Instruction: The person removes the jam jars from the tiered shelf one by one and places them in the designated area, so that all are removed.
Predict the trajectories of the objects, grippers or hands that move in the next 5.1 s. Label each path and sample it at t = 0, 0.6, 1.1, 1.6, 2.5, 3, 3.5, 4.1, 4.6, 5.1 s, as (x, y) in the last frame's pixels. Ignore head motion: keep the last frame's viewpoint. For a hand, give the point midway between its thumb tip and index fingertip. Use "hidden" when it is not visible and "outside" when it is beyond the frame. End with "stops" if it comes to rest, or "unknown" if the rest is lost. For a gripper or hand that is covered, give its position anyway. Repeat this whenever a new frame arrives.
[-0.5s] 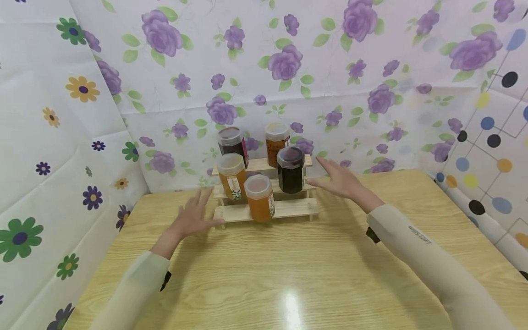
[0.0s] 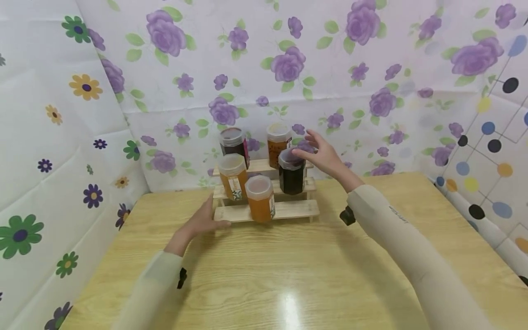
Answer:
amber-brown jam jar: (279, 146) (279, 146) (279, 146) (278, 146) (321, 124) (343, 145) (341, 167) (339, 175) stops
right hand: (297, 141) (281, 131) (275, 133) (275, 133) (320, 110) (343, 132) (340, 154) (337, 165) stops

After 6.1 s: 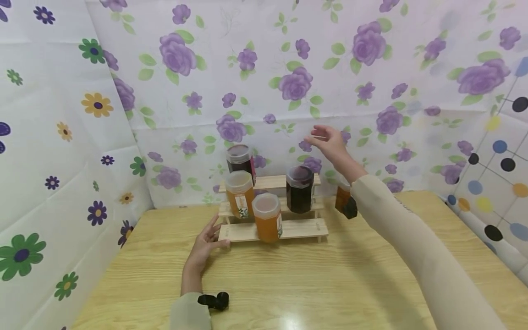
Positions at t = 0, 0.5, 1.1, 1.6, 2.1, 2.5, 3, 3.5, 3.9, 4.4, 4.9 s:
dark red jam jar with pink label: (241, 163) (241, 163) (241, 163) (241, 164) (241, 163) (241, 164) (243, 158) (253, 142) (273, 130) (316, 120) (368, 128)
right hand: (306, 133) (262, 134) (240, 145) (237, 151) (236, 153) (236, 153) (237, 147) (248, 128) (267, 116) (310, 104) (364, 109)

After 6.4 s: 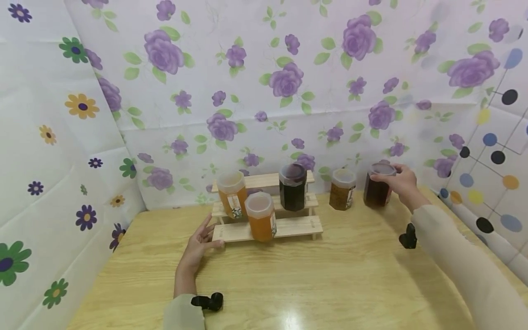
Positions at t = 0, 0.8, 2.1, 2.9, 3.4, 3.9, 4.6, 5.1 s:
dark purple jam jar: (293, 187) (293, 187) (293, 187) (293, 187) (293, 187) (298, 187) (326, 181) (340, 187)
right hand: (376, 168) (375, 173) (309, 172) (289, 175) (289, 175) (294, 174) (322, 165) (337, 171)

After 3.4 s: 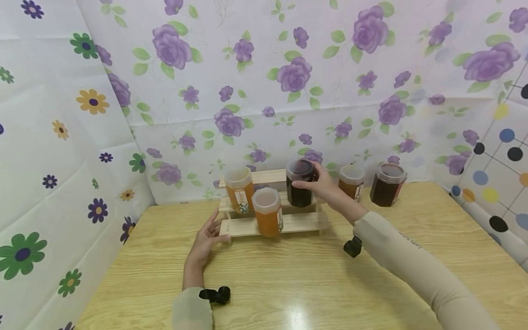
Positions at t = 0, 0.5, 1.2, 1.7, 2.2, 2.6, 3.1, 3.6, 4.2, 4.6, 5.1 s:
dark purple jam jar: (300, 183) (305, 183) (333, 177) (348, 184) (356, 196) (359, 202) stops
right hand: (297, 171) (301, 170) (330, 162) (345, 168) (349, 181) (353, 189) (354, 191) (353, 189) (354, 170) (333, 159) (274, 163)

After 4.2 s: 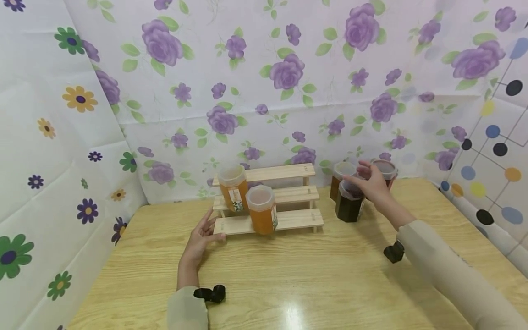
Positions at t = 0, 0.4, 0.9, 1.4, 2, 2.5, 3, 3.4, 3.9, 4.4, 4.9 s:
yellow-orange jam jar with floral label: (233, 188) (233, 188) (233, 188) (233, 188) (234, 187) (234, 185) (241, 166) (278, 148) (342, 151) (386, 168) (395, 186)
right hand: (347, 167) (326, 157) (268, 160) (239, 167) (227, 172) (227, 168) (236, 148) (271, 131) (333, 132) (381, 147) (392, 167)

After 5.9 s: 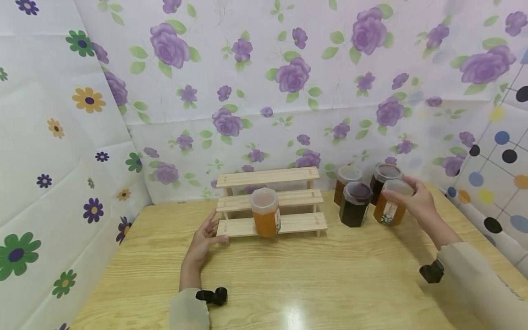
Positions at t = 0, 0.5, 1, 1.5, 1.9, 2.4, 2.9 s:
orange jam jar: (266, 213) (266, 213) (266, 213) (266, 213) (265, 212) (266, 212) (278, 214)
right hand: (390, 180) (368, 163) (317, 179) (273, 197) (258, 201) (260, 201) (272, 201)

